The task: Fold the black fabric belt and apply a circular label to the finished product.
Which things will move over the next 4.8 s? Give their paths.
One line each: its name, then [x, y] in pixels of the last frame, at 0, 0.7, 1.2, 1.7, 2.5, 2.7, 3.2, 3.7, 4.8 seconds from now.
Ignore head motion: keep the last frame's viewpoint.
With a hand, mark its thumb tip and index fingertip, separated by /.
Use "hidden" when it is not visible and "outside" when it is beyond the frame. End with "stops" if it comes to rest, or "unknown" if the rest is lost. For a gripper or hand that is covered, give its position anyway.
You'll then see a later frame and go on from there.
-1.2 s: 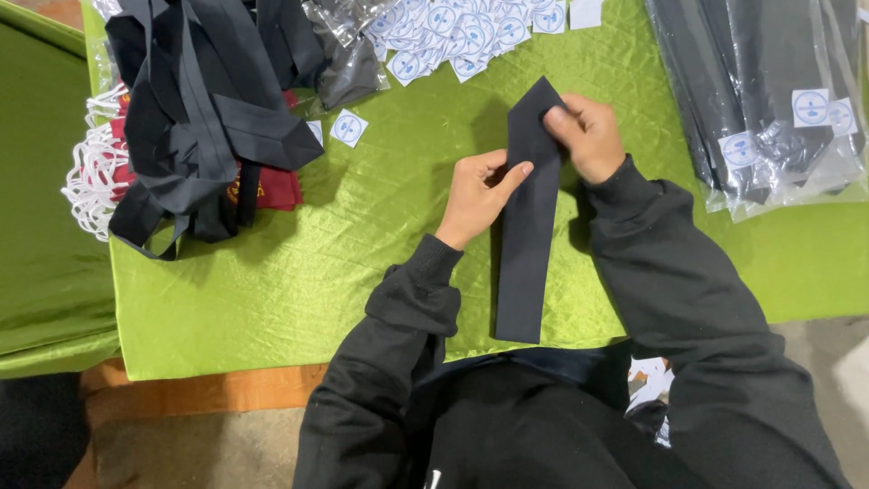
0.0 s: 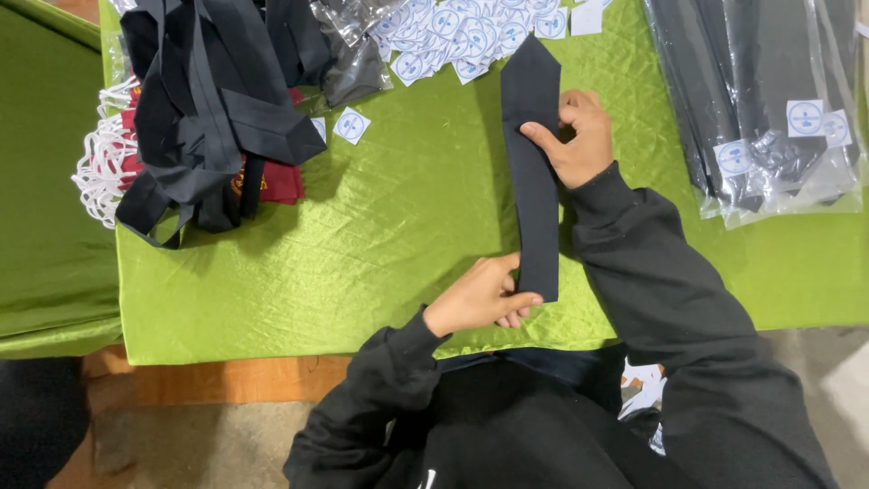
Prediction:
white label with blue circular logo: [350, 125] [358, 117] [546, 122] [533, 132] [535, 112] [536, 114] [538, 118] stops
left hand: [541, 300]/[533, 256] [356, 129]/[364, 117] [520, 128]/[539, 118] [518, 122]/[520, 97] [523, 129]/[519, 82] [522, 125]/[521, 87] [526, 130]/[517, 84] [527, 131]/[520, 84] [524, 133]/[525, 95]
right hand: [525, 125]/[553, 135] [606, 66]/[593, 74] [546, 117]/[548, 94] [539, 133]/[543, 94] [556, 112]/[561, 126] [545, 122]/[553, 95] [532, 138]/[546, 90] [535, 133]/[548, 96] [540, 132]/[548, 93]

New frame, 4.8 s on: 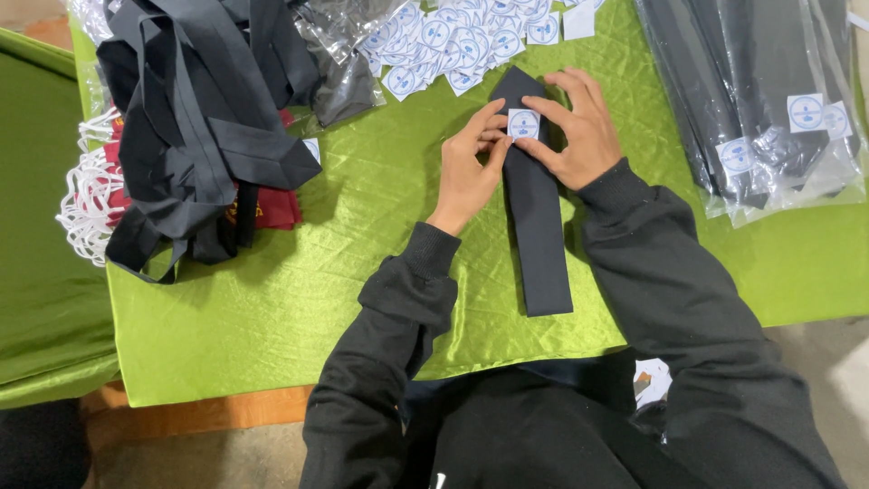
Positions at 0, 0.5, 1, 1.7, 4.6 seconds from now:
left hand: [505, 139]/[504, 101] [506, 139]/[507, 115] [483, 126]/[493, 117] [500, 137]/[505, 118] [451, 80]/[470, 81]
right hand: [521, 137]/[527, 97] [528, 122]/[535, 96] [536, 116]/[537, 86] [537, 115]/[541, 101] outside

